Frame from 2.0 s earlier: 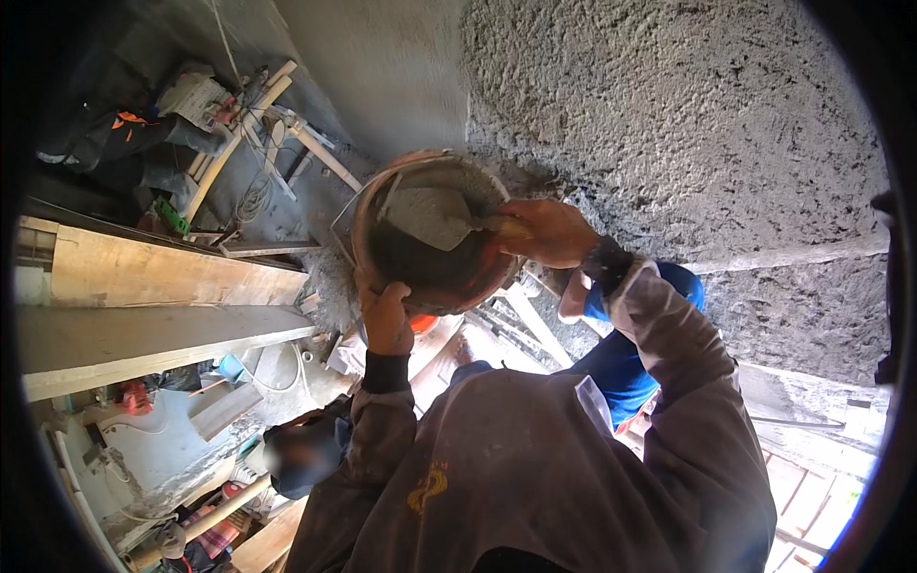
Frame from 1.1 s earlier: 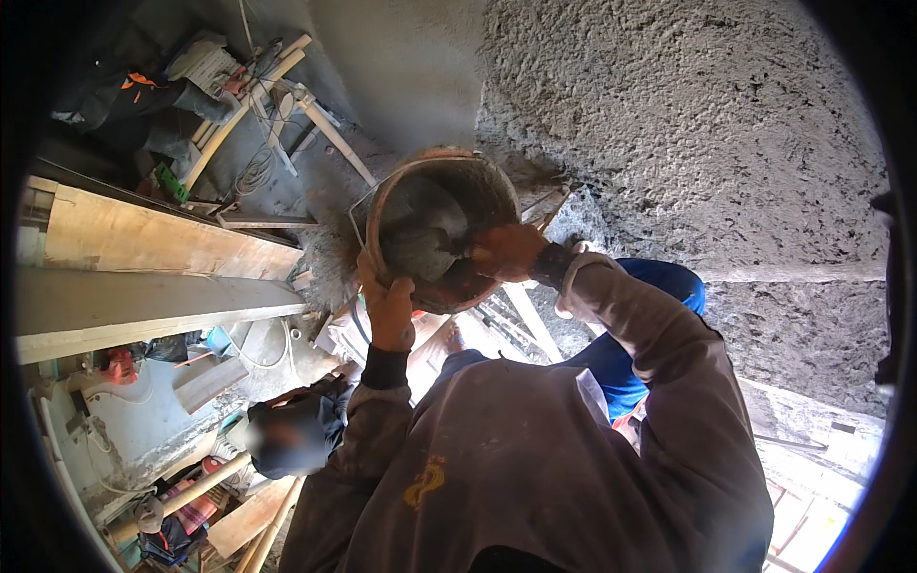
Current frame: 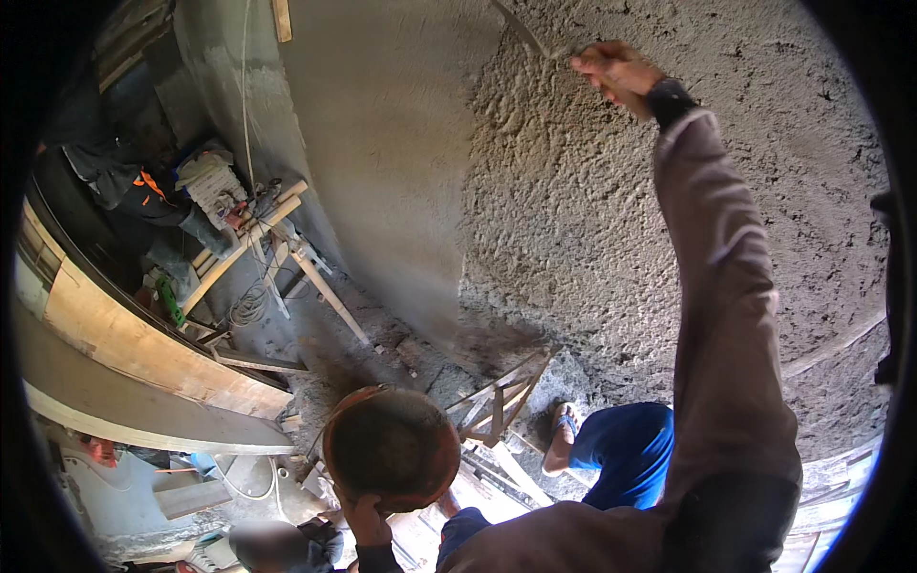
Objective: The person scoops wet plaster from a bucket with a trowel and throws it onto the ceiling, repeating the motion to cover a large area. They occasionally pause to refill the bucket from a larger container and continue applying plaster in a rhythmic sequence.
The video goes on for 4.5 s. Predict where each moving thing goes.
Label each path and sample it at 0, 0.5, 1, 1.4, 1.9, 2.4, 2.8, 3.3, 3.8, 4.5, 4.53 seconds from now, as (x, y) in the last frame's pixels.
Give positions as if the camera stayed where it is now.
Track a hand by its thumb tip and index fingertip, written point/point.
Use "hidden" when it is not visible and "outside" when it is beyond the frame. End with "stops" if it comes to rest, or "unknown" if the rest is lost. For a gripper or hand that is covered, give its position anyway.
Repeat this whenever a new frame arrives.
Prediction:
worn plaster bucket with wire handle: (391, 447) (432, 400) (425, 408) (366, 432) (399, 437) (427, 415) (393, 419) (346, 459) (443, 426) (527, 443) (526, 442)
wooden-handled trowel: (545, 46) (477, 383) (446, 412) (434, 346) (512, 225) (447, 425) (425, 409) (501, 209) (494, 405) (530, 447) (532, 446)
left hand: (376, 501)/(346, 472) (412, 451)/(382, 416) (400, 456)/(371, 417) (350, 483)/(316, 458) (382, 487)/(353, 455) (408, 460)/(376, 423) (371, 467)/(348, 437) (339, 508)/(312, 487) (416, 472)/(385, 434) (480, 473)/(475, 434) (480, 473)/(474, 435)
right hand: (574, 64)/(580, 74) (513, 382)/(512, 374) (480, 427)/(480, 410) (501, 349)/(492, 334) (564, 246)/(570, 237) (484, 435)/(488, 420) (467, 424)/(468, 406) (508, 221)/(515, 224) (537, 413)/(533, 405) (553, 472)/(560, 465) (556, 470)/(560, 461)

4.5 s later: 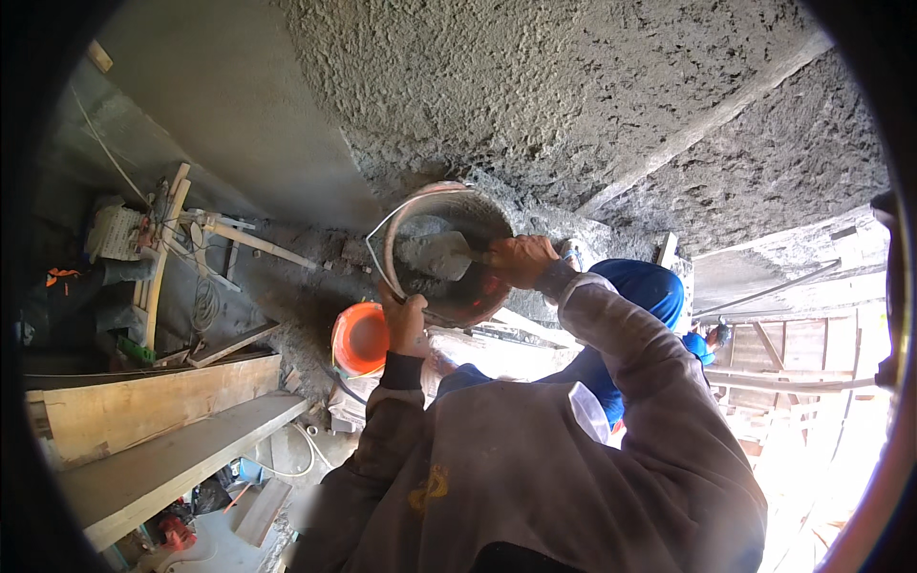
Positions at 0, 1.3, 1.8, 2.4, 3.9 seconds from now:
worn plaster bucket with wire handle: (447, 254) (402, 264) (408, 247) (385, 262) (424, 179)
wooden-handled trowel: (457, 256) (459, 204) (422, 259) (414, 241) (403, 181)
left hand: (416, 304)/(395, 269) (393, 316)/(360, 290) (386, 301)/(348, 262) (369, 327)/(350, 301) (401, 253)/(371, 216)
right hand: (493, 271)/(495, 262) (512, 189)/(502, 179) (455, 267)/(438, 252) (463, 246)/(461, 229) (436, 222)/(439, 215)

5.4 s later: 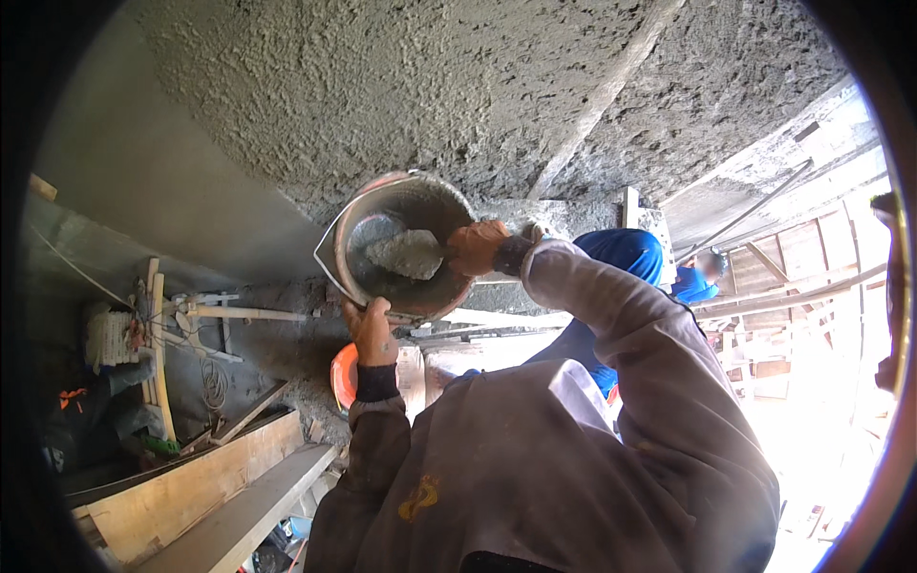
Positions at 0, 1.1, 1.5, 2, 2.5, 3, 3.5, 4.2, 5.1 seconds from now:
worn plaster bucket with wire handle: (404, 246) (436, 242) (471, 197) (468, 231) (420, 254) (403, 282) (465, 194) (471, 207) (399, 264)
wooden-handled trowel: (424, 254) (526, 147) (493, 186) (468, 243) (501, 243) (595, 57) (494, 187) (467, 239) (566, 213)
left hand: (383, 303)/(357, 277) (417, 295)/(398, 271) (443, 245)/(420, 206) (428, 272)/(407, 245) (390, 301)/(379, 287) (383, 325)/(368, 302) (430, 248)/(407, 212) (419, 256)/(402, 199) (374, 312)/(358, 295)
right hand: (454, 263)/(465, 255) (573, 146)/(572, 142) (519, 212)/(522, 215) (492, 261)/(499, 253) (548, 245)/(549, 240) (620, 75)/(622, 80) (535, 203)/(534, 202) (490, 259)/(494, 247) (617, 215)/(617, 214)

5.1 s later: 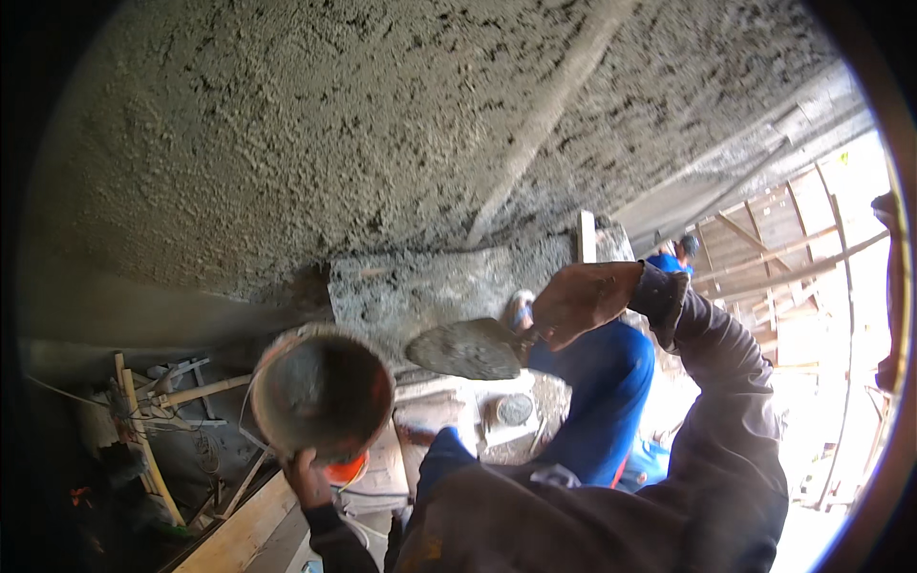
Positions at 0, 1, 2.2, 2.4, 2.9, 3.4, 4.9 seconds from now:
worn plaster bucket with wire handle: (322, 393) (324, 322) (298, 344) (301, 342) (299, 350) (302, 349) (327, 383)
wooden-handled trowel: (487, 347) (350, 309) (309, 399) (315, 358) (313, 326) (327, 315) (343, 401)
left hand: (309, 453)/(291, 433) (308, 395)/(261, 365) (276, 421)/(242, 380) (275, 420)/(239, 378) (281, 422)/(233, 380) (296, 418)/(246, 378) (286, 448)/(253, 396)
right hand: (554, 342)/(556, 331) (381, 346)/(388, 336) (331, 396)/(327, 372) (350, 386)/(335, 364) (357, 369)/(353, 348) (354, 364)/(355, 344) (385, 402)/(399, 403)

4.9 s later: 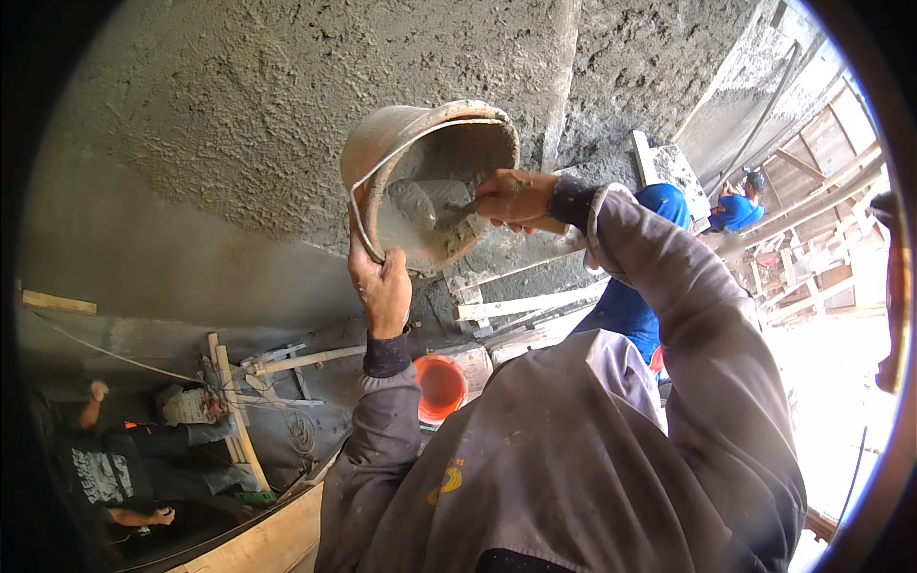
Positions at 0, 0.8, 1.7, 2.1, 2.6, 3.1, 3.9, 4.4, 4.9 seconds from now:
worn plaster bucket with wire handle: (433, 186) (454, 207) (396, 341) (442, 266) (515, 284) (474, 311) (438, 310) (442, 320) (423, 274)
wooden-handled trowel: (444, 219) (490, 208) (550, 71) (540, 148) (436, 257) (475, 293) (458, 325) (462, 333) (427, 287)
left hand: (393, 253)/(371, 208) (424, 265)/(411, 250) (383, 382)/(378, 378) (428, 310)/(413, 305) (482, 328)/(474, 312) (433, 355)/(433, 340) (411, 347)/(417, 335) (420, 355)/(421, 341) (399, 312)/(402, 306)
right hand: (479, 212)/(491, 221) (533, 217)/(528, 208) (575, 71)/(578, 77) (579, 148)/(589, 142) (459, 311)/(464, 283) (489, 332)/(493, 321) (637, 373)/(637, 373) (606, 393)/(605, 391) (617, 378)/(615, 376)

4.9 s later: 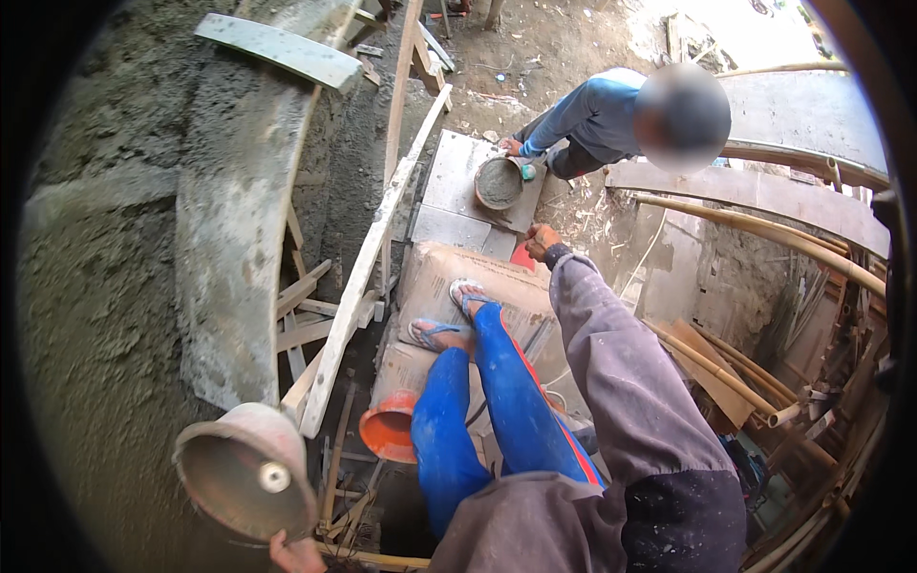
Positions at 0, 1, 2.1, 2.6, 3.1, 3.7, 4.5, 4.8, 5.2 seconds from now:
worn plaster bucket with wire handle: (246, 473) (210, 405) (235, 375) (236, 365) (238, 368) (215, 364) (215, 342) (215, 341) (210, 347)
wooden-handled trowel: (262, 473) (166, 423) (244, 349) (244, 340) (232, 371) (180, 173) (203, 242) (185, 213) (189, 350)
bucket full of gray mortar: (499, 183) (517, 176) (326, 246) (197, 214) (180, 232) stops
left hand: (277, 533)/(275, 515) (236, 458)/(229, 443) (269, 416)/(270, 416) (269, 408)/(275, 400) (274, 408)/(277, 402) (275, 405)/(247, 412) (267, 382)/(242, 386) (267, 380)/(242, 383) (257, 391)/(239, 395)
right hand: (529, 244)/(525, 241) (504, 186)/(517, 191) (187, 282)/(204, 296) (111, 224)/(134, 200) (236, 368)/(234, 361) (231, 176)/(212, 162) (230, 257)/(235, 247) (232, 229)/(222, 212) (205, 322)/(199, 320)

